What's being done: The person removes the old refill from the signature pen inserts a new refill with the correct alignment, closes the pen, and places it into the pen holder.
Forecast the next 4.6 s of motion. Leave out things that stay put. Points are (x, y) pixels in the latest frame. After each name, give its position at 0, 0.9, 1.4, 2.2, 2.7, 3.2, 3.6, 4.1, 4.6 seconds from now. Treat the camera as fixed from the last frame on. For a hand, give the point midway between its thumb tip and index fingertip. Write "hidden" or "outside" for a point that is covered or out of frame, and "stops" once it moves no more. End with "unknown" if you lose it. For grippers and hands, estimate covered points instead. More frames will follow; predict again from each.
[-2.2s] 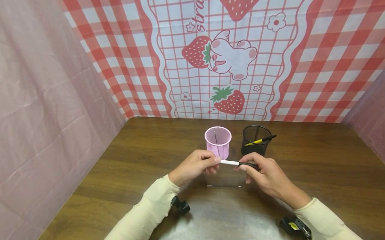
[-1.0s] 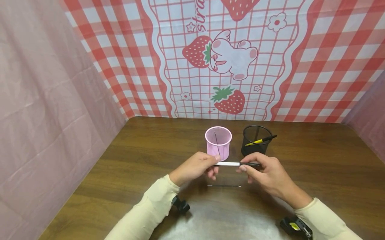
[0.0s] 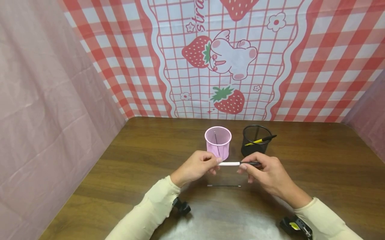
white pen with black cap: (233, 164) (235, 162) (238, 160) (250, 151) (257, 145) (265, 138) (270, 135) (270, 137) (269, 139)
left hand: (223, 165) (223, 164) (223, 163) (222, 161) (224, 163) (225, 166) (227, 170) (228, 173) (227, 174)
right hand: (245, 166) (248, 161) (252, 158) (264, 149) (271, 144) (277, 138) (281, 136) (280, 137) (276, 137)

